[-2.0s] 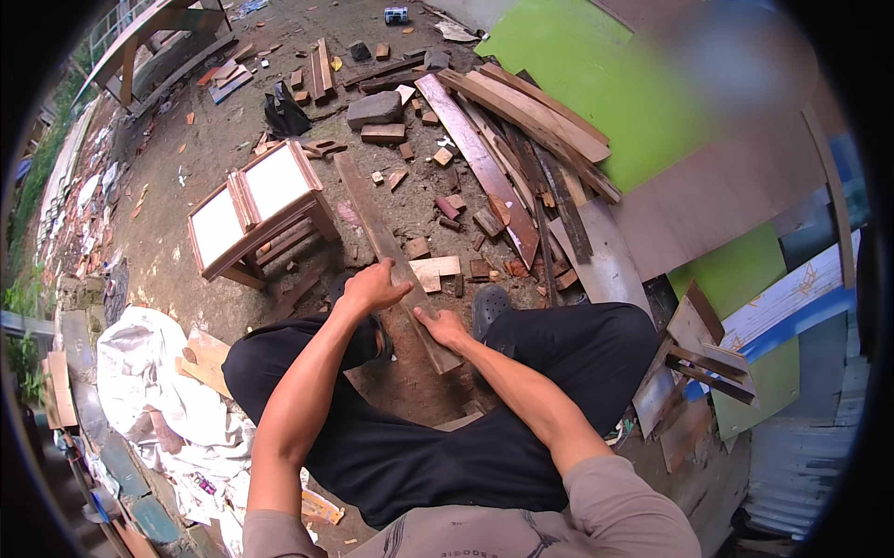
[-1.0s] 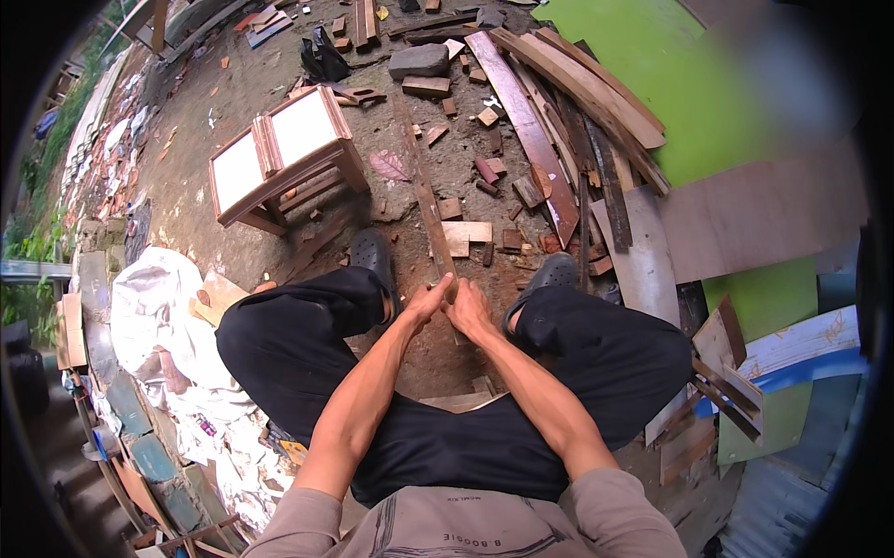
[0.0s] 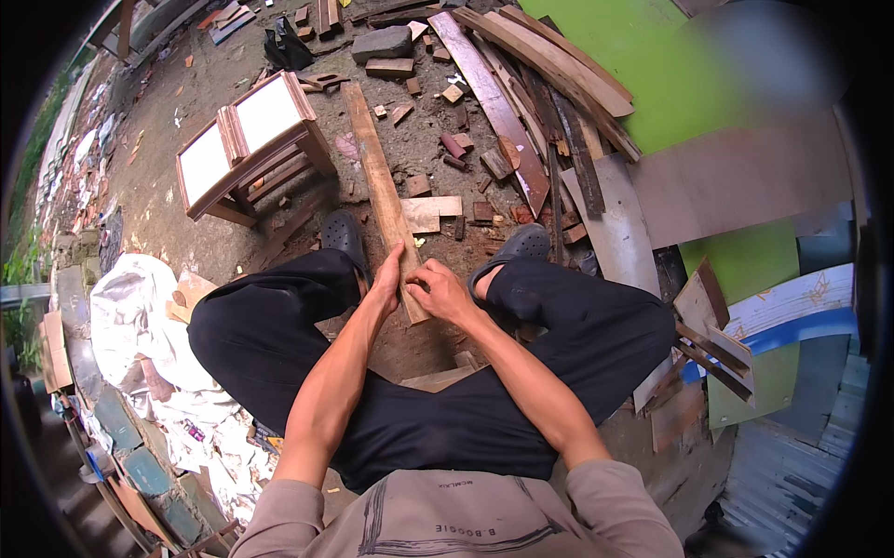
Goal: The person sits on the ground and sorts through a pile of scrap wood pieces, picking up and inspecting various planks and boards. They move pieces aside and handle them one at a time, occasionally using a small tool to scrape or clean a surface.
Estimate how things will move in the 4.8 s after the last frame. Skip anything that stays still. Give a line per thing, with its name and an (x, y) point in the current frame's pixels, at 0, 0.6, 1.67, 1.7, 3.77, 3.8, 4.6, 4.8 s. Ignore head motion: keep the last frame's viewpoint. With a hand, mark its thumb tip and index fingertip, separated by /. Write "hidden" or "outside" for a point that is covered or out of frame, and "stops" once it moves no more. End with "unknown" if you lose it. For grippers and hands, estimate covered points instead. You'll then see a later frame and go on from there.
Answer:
long light wooden plank: (384, 195) (376, 168) (387, 164) stops
long brown wooden plank: (556, 73) (556, 73) (557, 71) (554, 71) (504, 202) (504, 206) (387, 147) (370, 151)
left hand: (400, 240)/(416, 251) (412, 243)/(408, 249) (479, 228)/(464, 203) (481, 231)/(466, 205) (458, 264)/(446, 261) (457, 264)/(446, 260) (413, 281)/(404, 286) (410, 277)/(400, 282)
right hand: (410, 289)/(411, 279) (410, 293)/(429, 254) (597, 161)/(620, 150) (605, 160)/(631, 149) (493, 279)/(477, 281) (486, 283)/(475, 286) (428, 264)/(456, 230) (417, 272)/(444, 241)

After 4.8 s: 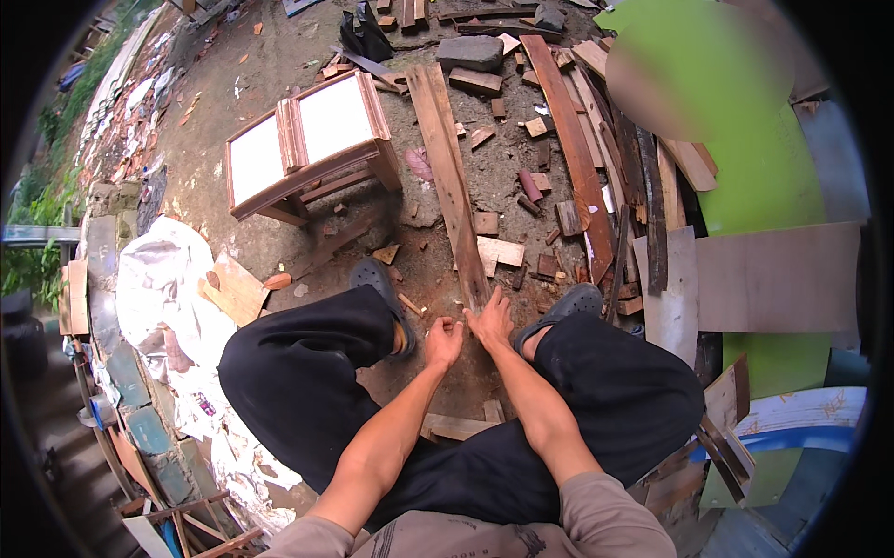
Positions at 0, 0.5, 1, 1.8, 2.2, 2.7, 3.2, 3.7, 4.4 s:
long light wooden plank: (460, 188) (460, 188) (460, 188) (476, 220) (474, 234) (467, 239) (466, 238) (465, 236) (471, 223)
long brown wooden plank: (447, 188) (442, 188) (436, 186) (458, 226) (456, 236) (449, 238) (447, 236) (447, 237) (452, 223)
left hand: (460, 321)/(448, 320) (472, 270)/(431, 269) (479, 243)/(432, 238) (484, 259)/(466, 256) (465, 262)/(483, 274) (462, 297)/(472, 304) (465, 303)/(471, 308) (469, 307)/(472, 311) (480, 317)/(456, 312)
right hand: (467, 313)/(502, 286) (462, 325)/(495, 299) (461, 327)/(492, 304) (481, 326)/(487, 322) (470, 331)/(471, 329) (459, 333)/(463, 332) (459, 337)/(466, 334) (458, 341)/(473, 332) (448, 374)/(498, 324)

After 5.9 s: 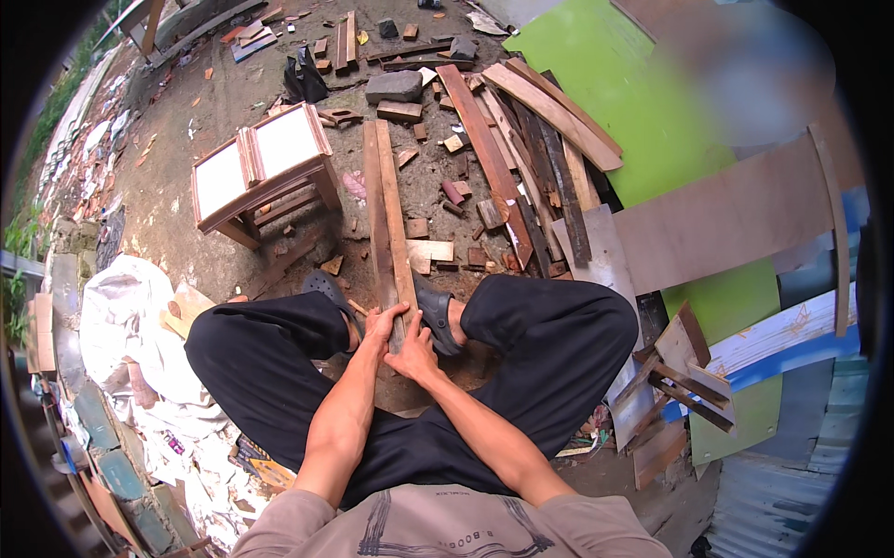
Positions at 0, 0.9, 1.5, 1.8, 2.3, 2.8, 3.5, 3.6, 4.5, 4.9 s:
dark weathered plank: (567, 193) (567, 193) (567, 193) (563, 181) (560, 171) (554, 140) (504, 230) (476, 257) (413, 178) (358, 150)
left hand: (406, 304)/(398, 306) (408, 302)/(377, 300) (418, 276)/(392, 249) (415, 286)/(389, 253) (418, 282)/(390, 251) (417, 296)/(389, 279) (491, 225)/(497, 243) (491, 231)/(494, 246) (455, 221)/(430, 209) (413, 245)/(378, 232)
right hand: (386, 358)/(424, 311) (398, 335)/(423, 295) (516, 235)/(534, 225) (566, 248)/(587, 238) (568, 238)/(581, 241) (563, 173)/(560, 186) (576, 366)/(546, 365) (522, 393)/(540, 369) (496, 371)/(499, 336) (446, 365)/(452, 328)

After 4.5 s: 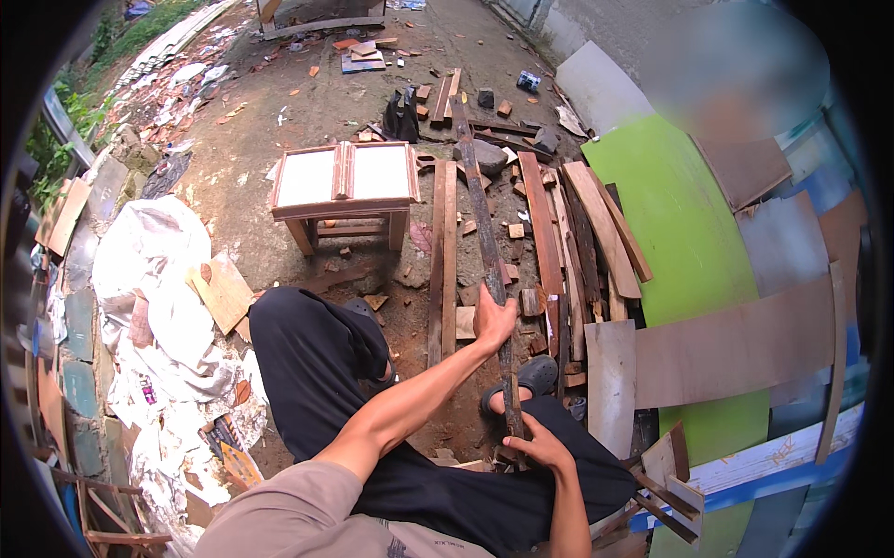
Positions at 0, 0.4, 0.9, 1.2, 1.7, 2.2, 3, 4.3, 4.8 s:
dark weathered plank: (487, 251) (445, 207) (463, 175) (463, 166) (324, 167) (333, 172) (354, 169) (410, 165) (410, 165)
left hand: (511, 300)/(490, 283) (465, 309)/(439, 287) (465, 267)/(442, 248) (427, 228)/(407, 201) (288, 188)/(296, 160) (281, 206)/(274, 171) (350, 206)/(323, 172) (484, 341)/(474, 313) (479, 346)/(465, 321)
right hand: (504, 441)/(513, 412) (453, 425)/(468, 394) (429, 384)/(447, 353) (496, 302)/(516, 278) (522, 329)/(533, 295) (507, 349)/(513, 317) (486, 368)/(493, 342) (614, 291)/(630, 291) (623, 262)/(646, 264)

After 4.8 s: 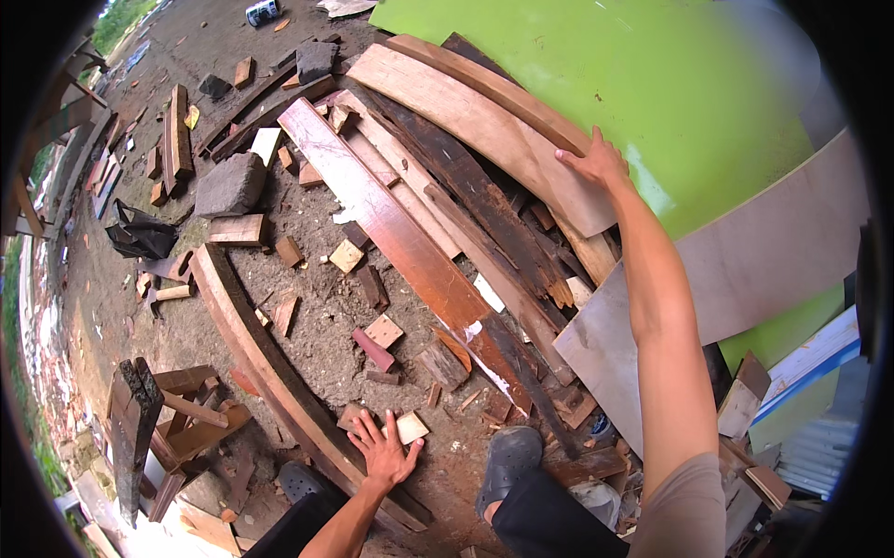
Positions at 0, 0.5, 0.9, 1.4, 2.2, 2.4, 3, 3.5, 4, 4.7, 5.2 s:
orange-brown wooden board: (494, 86) (502, 115) (376, 297) (333, 354) (333, 354) (333, 354) (333, 354) (333, 354) (333, 354) (327, 360) (323, 371)
brown board with white-striped gray face: (478, 53) (478, 53) (478, 53) (540, 123) (557, 136) (585, 172) (358, 359) (371, 337) (369, 327) (336, 335) (341, 345)
left hand: (422, 441)/(387, 414) (430, 446)/(388, 406) (432, 450)/(382, 400) (429, 452)/(384, 411) (434, 452)/(391, 410) (437, 447)/(396, 404) (441, 446)/(402, 397) unknown
right hand: (557, 159)/(596, 131) (553, 212)/(596, 201) (434, 388)/(464, 366) (604, 211)/(626, 202) (635, 215)/(649, 190) (675, 302)/(701, 280) (471, 447)/(480, 430) (459, 425)/(477, 393) (448, 424)/(460, 383) (425, 421)/(433, 383) (419, 443)/(428, 390)

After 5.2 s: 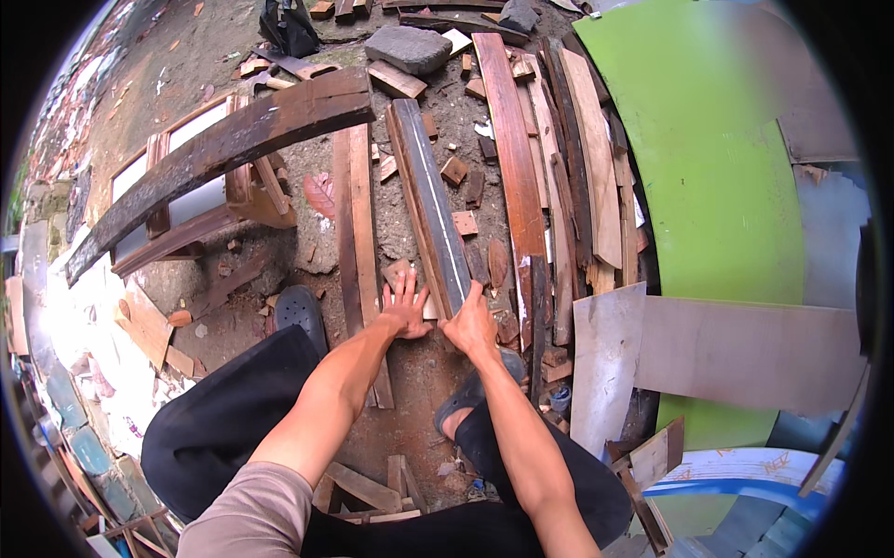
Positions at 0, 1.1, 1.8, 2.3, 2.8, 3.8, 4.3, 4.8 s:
orange-brown wooden board: (418, 216) (395, 402) (386, 399) (365, 389) (360, 393) (379, 398) (379, 392) (370, 391)
brown board with white-striped gray face: (434, 209) (417, 396) (409, 397) (391, 383) (385, 387) (402, 393) (401, 385) (396, 378)
left hand: (432, 327)/(424, 283) (405, 376)/(421, 384) (406, 387)/(415, 387) (392, 377)/(399, 373) (382, 368)/(393, 368) (394, 356)/(408, 358) (398, 361)/(409, 362) (397, 371)/(407, 372)
right hand: (443, 321)/(477, 283) (393, 481)/(416, 442) (393, 480)/(408, 444) (386, 481)/(402, 434) (398, 476)/(414, 444) (437, 474)/(444, 456) (426, 469)/(440, 443) (400, 495)/(426, 442)

